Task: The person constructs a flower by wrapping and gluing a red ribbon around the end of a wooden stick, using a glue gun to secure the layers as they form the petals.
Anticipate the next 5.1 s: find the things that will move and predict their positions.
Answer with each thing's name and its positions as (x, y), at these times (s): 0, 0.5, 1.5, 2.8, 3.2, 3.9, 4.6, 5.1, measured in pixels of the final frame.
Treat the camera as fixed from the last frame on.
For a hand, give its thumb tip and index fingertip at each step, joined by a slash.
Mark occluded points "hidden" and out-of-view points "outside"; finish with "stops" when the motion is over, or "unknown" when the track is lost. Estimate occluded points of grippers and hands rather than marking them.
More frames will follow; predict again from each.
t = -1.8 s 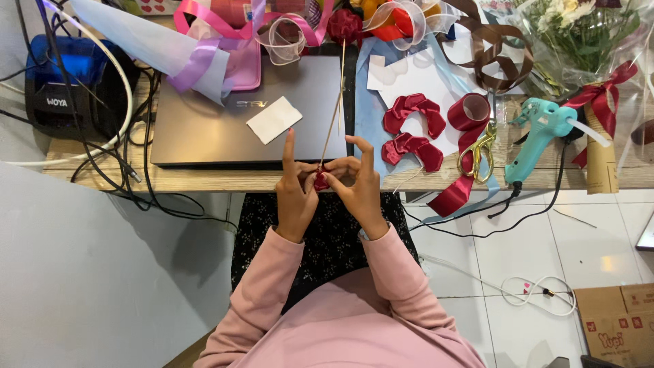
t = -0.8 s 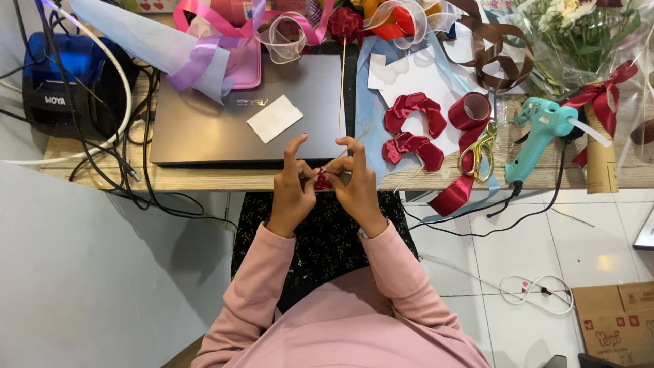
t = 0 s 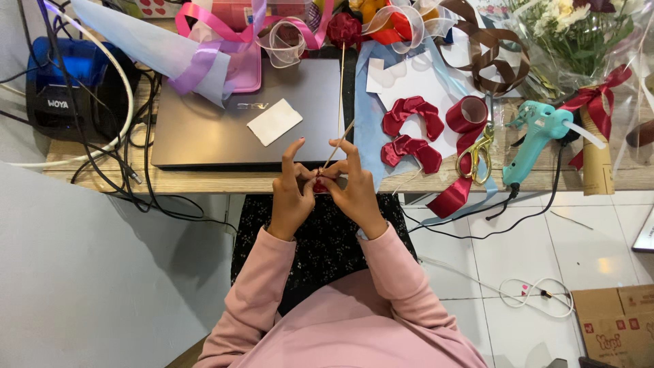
red ribbon rose on a wooden stick: (320, 185) (322, 183) (339, 254) (347, 265) (317, 203) (317, 175) (320, 184) (318, 185)
left hand: (313, 175)/(302, 142) (310, 182)/(301, 142) (356, 263)/(354, 236) (348, 278)/(349, 255) (315, 226)/(301, 182) (318, 180)/(316, 166) (315, 180)/(316, 175) (314, 178)/(315, 178)
right hand: (322, 179)/(331, 139) (324, 185)/(339, 140) (372, 208)/(408, 188) (337, 264)/(337, 250) (357, 199)/(356, 199) (338, 166)/(338, 163) (323, 177)/(330, 164) (321, 177)/(329, 161)

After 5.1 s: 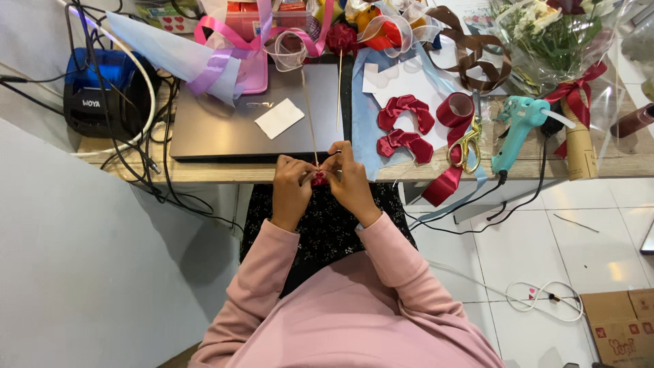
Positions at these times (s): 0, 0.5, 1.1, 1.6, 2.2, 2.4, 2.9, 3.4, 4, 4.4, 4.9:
red ribbon rose on a wooden stick: (319, 178) (317, 177) (318, 179) (325, 176) (333, 197) (340, 205) (351, 233) (359, 239) (361, 239) (353, 236) (344, 249)
left hand: (316, 172)/(316, 171) (316, 173)/(316, 170) (315, 175)/(316, 174) (317, 174)/(320, 174) (347, 216)/(328, 161) (357, 224)/(350, 189) (364, 227)/(362, 214) (371, 239)/(367, 218) (371, 237)/(372, 213) (369, 239)/(360, 220) (365, 244)/(360, 240)
right hand: (322, 170)/(328, 154) (322, 170)/(326, 155) (323, 170)/(329, 153) (328, 172)/(331, 152) (348, 184)/(356, 164) (356, 191)/(352, 178) (363, 211)/(353, 207) (359, 223)/(354, 223) (355, 224)/(351, 225) (353, 226)/(351, 227) (351, 228)/(351, 230)

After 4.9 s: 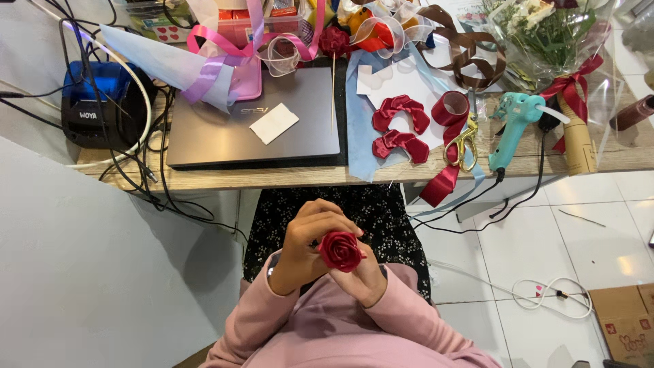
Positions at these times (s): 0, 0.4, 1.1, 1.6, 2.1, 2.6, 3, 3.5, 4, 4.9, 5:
red ribbon rose on a wooden stick: (340, 250) (339, 245) (265, 196) (308, 117) (311, 99) stops
curved strip of red ribbon petals: (402, 143) (402, 143) (402, 143) (402, 143) (402, 143) (416, 149) (386, 204) (384, 197) (366, 207) (363, 192) (361, 192)
left hand: (360, 245)/(355, 241) (359, 251)/(354, 233) (297, 199)/(290, 204) (314, 185)/(319, 188) (328, 195)/(327, 197) (320, 207)/(326, 213) (337, 194)/(345, 206) (381, 209)/(383, 194) (373, 204)/(378, 186) (359, 198)/(355, 169) (358, 197)/(355, 171)
right hand: (350, 229)/(350, 231) (347, 229)/(347, 230) (360, 210)/(354, 210) (372, 190)/(360, 189) (412, 170)/(407, 146) (424, 159)/(430, 145) (398, 209)/(398, 191) (395, 196)/(394, 184) (377, 185)/(377, 189) (477, 154)/(532, 141) (482, 134)/(527, 127)

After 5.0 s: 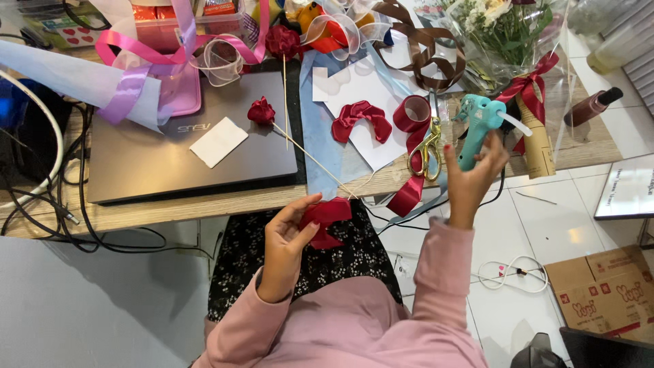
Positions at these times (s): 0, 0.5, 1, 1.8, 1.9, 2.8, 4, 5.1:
curved strip of red ribbon petals: (324, 219) (315, 215) (296, 225) (295, 226) (295, 225) (295, 223) (300, 218) (307, 227)
teal hot glue gun: (477, 126) (502, 150) (370, 234) (362, 238) (369, 235) (472, 133) stops
left hand: (321, 222)/(316, 193) (314, 215)/(306, 199) (298, 215)/(287, 204) (296, 216)/(286, 207) (295, 216)/(286, 207) (290, 211)/(278, 204) (293, 210)/(289, 200) (303, 227)/(303, 216)
right hand: (446, 142)/(489, 134) (480, 151)/(479, 158) (365, 254)/(356, 238) (357, 242)/(357, 253) (363, 242)/(364, 243) (459, 141)/(508, 135) (313, 212)/(308, 201) (320, 216)/(331, 205)

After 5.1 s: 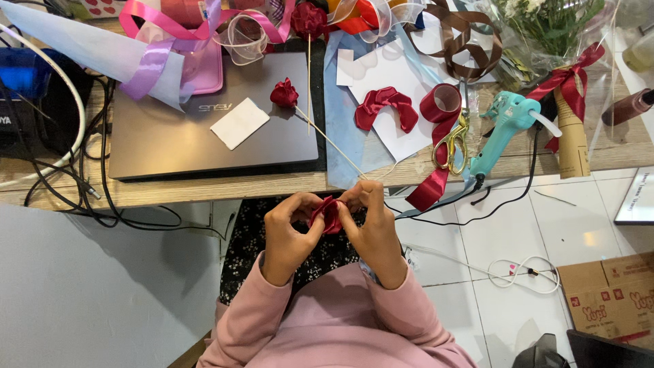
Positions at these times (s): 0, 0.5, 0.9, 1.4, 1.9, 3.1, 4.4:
red ribbon rose on a wooden stick: (284, 94) (284, 94) (284, 94) (284, 94) (284, 94) (274, 111) (276, 202)
curved strip of red ribbon petals: (327, 215) (326, 218) (330, 222) (332, 224) (330, 224) (296, 207) (306, 221)
left hand: (322, 214)/(323, 203) (325, 214)/(325, 207) (326, 216)/(327, 210) (328, 218)/(329, 212) (324, 215)/(327, 215) (290, 202)/(290, 185) (298, 208)/(293, 203)
right hand: (341, 204)/(353, 194) (340, 203)/(353, 191) (333, 218)/(352, 187) (338, 213)/(349, 186) (337, 213)/(351, 189) (334, 140)/(327, 138) (306, 221)/(299, 193)

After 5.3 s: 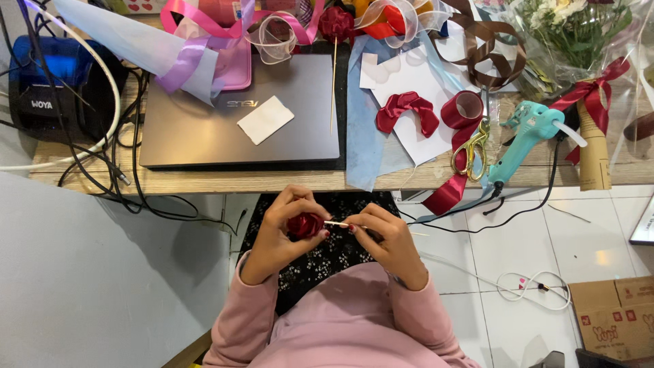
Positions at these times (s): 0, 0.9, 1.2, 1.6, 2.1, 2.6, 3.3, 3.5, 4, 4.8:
red ribbon rose on a wooden stick: (305, 223) (312, 221) (316, 227) (308, 196) (311, 195) (304, 199) (306, 201) (307, 203) (307, 220) (311, 232)
teal hot glue gun: (527, 136) (527, 136) (527, 136) (527, 136) (551, 148) (388, 239) (385, 236) (386, 235) (414, 263) (402, 268)
left hand: (332, 232)/(329, 215) (320, 228)/(313, 219) (322, 236)/(317, 225) (313, 200)/(305, 189) (311, 200)/(305, 184) (302, 200)/(294, 189) (296, 200)/(301, 191) (295, 201)/(305, 190) (325, 229)/(301, 225) (323, 238)/(314, 248)
right hand: (352, 221)/(344, 223) (371, 234)/(367, 237) (377, 229)/(375, 234) (517, 190)/(521, 203) (517, 156)/(521, 147) (364, 238)/(370, 235) (375, 245)/(375, 241) (374, 245)/(373, 240) (401, 275)/(396, 270) (393, 282)/(392, 270)

